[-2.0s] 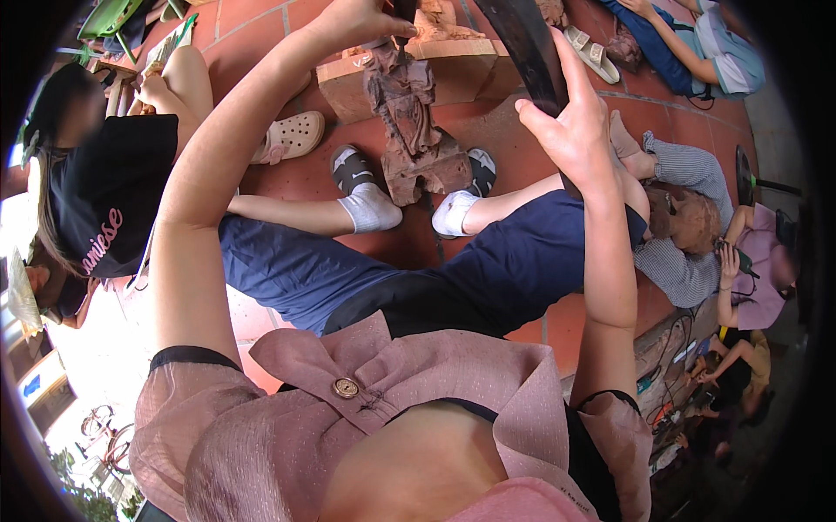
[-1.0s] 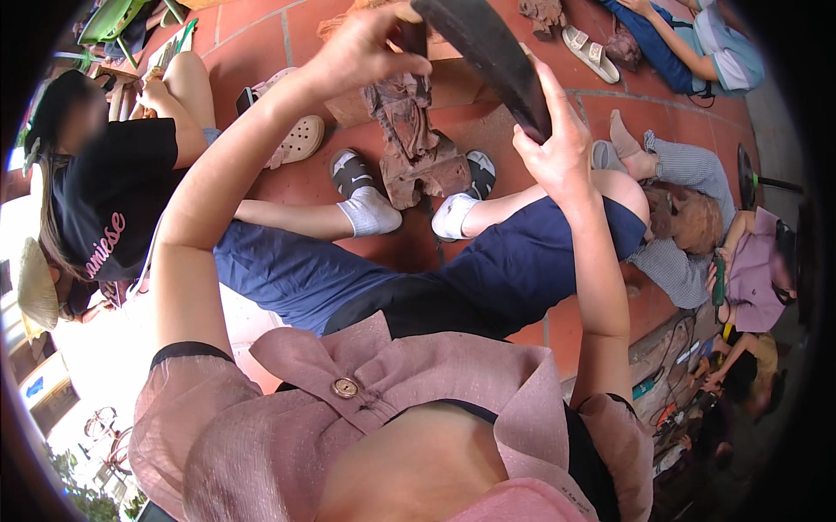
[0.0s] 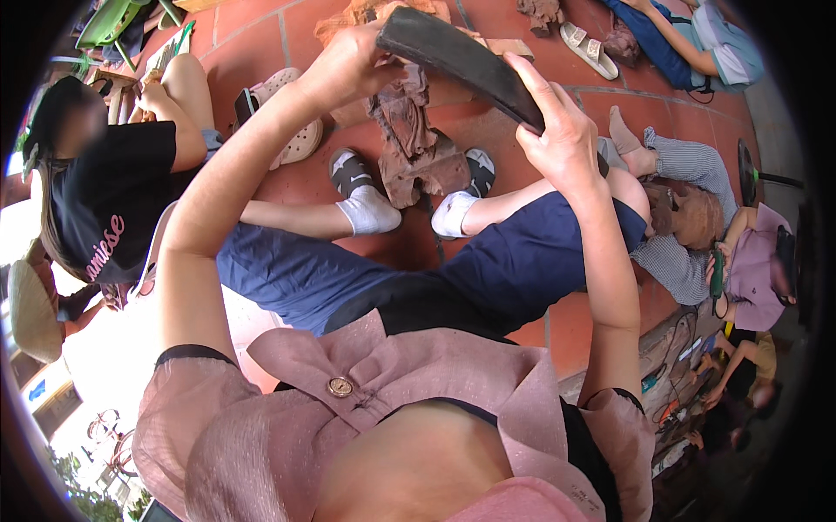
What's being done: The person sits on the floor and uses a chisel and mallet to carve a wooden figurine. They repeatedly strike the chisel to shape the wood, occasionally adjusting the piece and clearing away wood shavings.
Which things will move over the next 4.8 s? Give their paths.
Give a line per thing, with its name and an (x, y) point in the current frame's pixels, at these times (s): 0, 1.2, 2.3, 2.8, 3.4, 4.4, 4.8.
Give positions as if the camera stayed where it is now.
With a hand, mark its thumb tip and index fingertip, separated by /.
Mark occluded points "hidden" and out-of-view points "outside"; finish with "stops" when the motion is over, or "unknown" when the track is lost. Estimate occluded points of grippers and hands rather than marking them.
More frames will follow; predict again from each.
wooden-handled chisel: (389, 59) (361, 86) (420, 54) (429, 46) (423, 49) stops
dark wooden bar mallet: (468, 63) (541, 19) (530, 17) (559, 24) (574, 21) (492, 12) (543, 11)
left hand: (403, 71)/(405, 48) (351, 96)/(332, 65) outside/(419, 8) outside outside/(427, 9) outside/(420, 7) outside/(428, 6)
right hand: (529, 124)/(512, 56) (567, 42)/(562, 11) (546, 32)/outside (546, 31)/outside (571, 42)/outside (558, 55)/outside (561, 44)/outside

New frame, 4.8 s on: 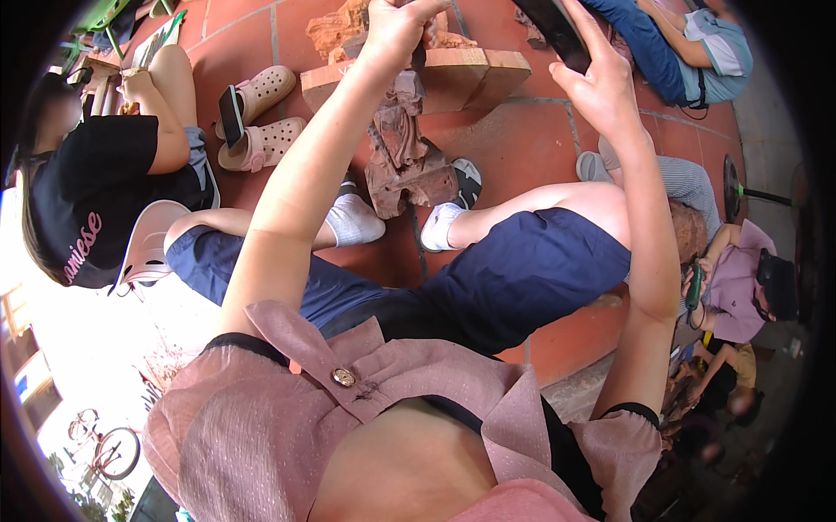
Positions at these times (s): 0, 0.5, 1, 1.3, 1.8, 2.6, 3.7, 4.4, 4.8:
wooden-handled chisel: (419, 52) (458, 25) (416, 47) (334, 137) (361, 183) (373, 167) (365, 137) (373, 177) (373, 165)
dark wooden bar mallet: (554, 29) (558, 28) (567, 34) (569, 41) (525, 36) (527, 52) (542, 69) (524, 74) (468, 71)
left hand: (440, 1)/(431, 12) (492, 38)/(487, 39) outside (270, 100)/(300, 112) (344, 172)/(343, 166) (391, 172)/(385, 159) (352, 100)/(348, 103) (384, 182)/(375, 168) (393, 165)/(383, 150)
right hand: (567, 64)/outside (568, 74)/(561, 5) (576, 76)/(574, 10) (572, 78)/(569, 10) (546, 76)/(525, 5) (552, 88)/(530, 22) (558, 94)/(535, 33) (548, 101)/(522, 49) (540, 107)/(512, 59)

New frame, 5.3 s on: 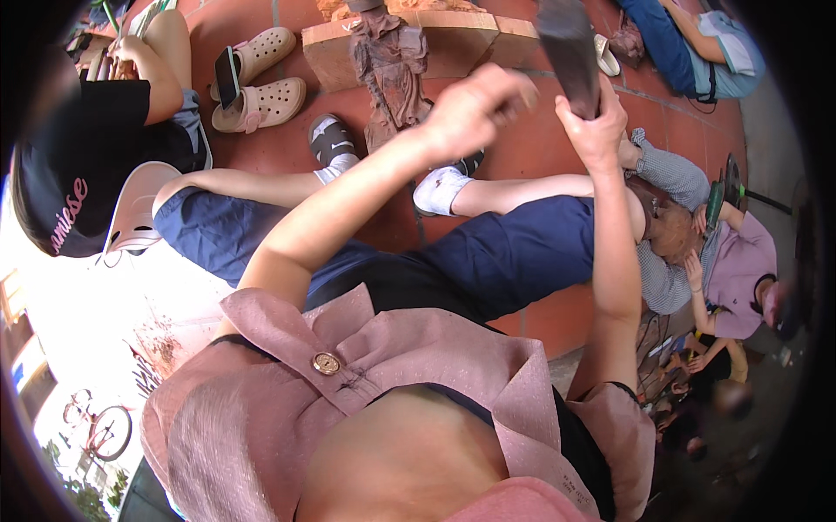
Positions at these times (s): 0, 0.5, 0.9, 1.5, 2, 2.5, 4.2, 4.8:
wooden-handled chisel: (503, 104) (505, 134) (498, 124) (481, 113) (474, 114) (483, 117) (493, 138) (478, 114)
dark wooden bar mallet: (571, 55) (587, 126) (707, 125) (541, 137) (529, 138) (560, 147) (567, 129) (541, 130)
left hand: (503, 113)/(521, 95) (513, 140)/(503, 136) (514, 128)/(507, 125) (508, 119)/(504, 113) (503, 127)/(499, 116) (503, 129)/(507, 116) (514, 154)/(502, 134) (507, 127)/(494, 115)
right hand: (560, 98)/(575, 77) (573, 145)/(586, 123) (648, 121)/(659, 111) (519, 164)/(531, 153) (497, 187)/(502, 164) (521, 175)/(530, 158) (537, 159)/(546, 143) (541, 150)/(549, 134)

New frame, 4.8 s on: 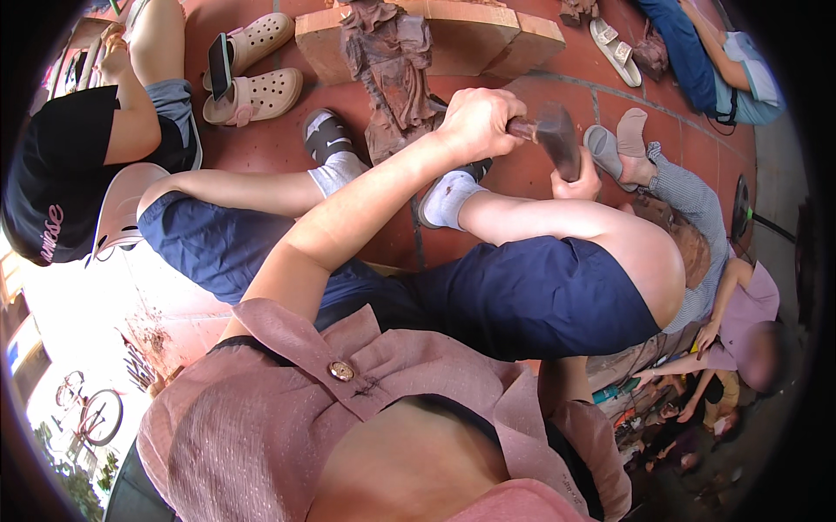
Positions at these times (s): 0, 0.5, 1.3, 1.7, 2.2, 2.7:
wooden-handled chisel: (494, 123) (510, 180) (360, 39) (394, 42) (434, 37) (444, 44)
dark wooden bar mallet: (560, 144) (579, 147) (507, 161) (504, 160) stops
left hand: (525, 140)/(512, 125) (518, 181)/(509, 171) (368, 33)/(367, 25) (407, 61)/(405, 38) (447, 61)/(440, 39) (456, 70)/(458, 45)
right hand: (558, 165)/(568, 150) (550, 185)/(558, 163) (442, 205)/(443, 202) stops

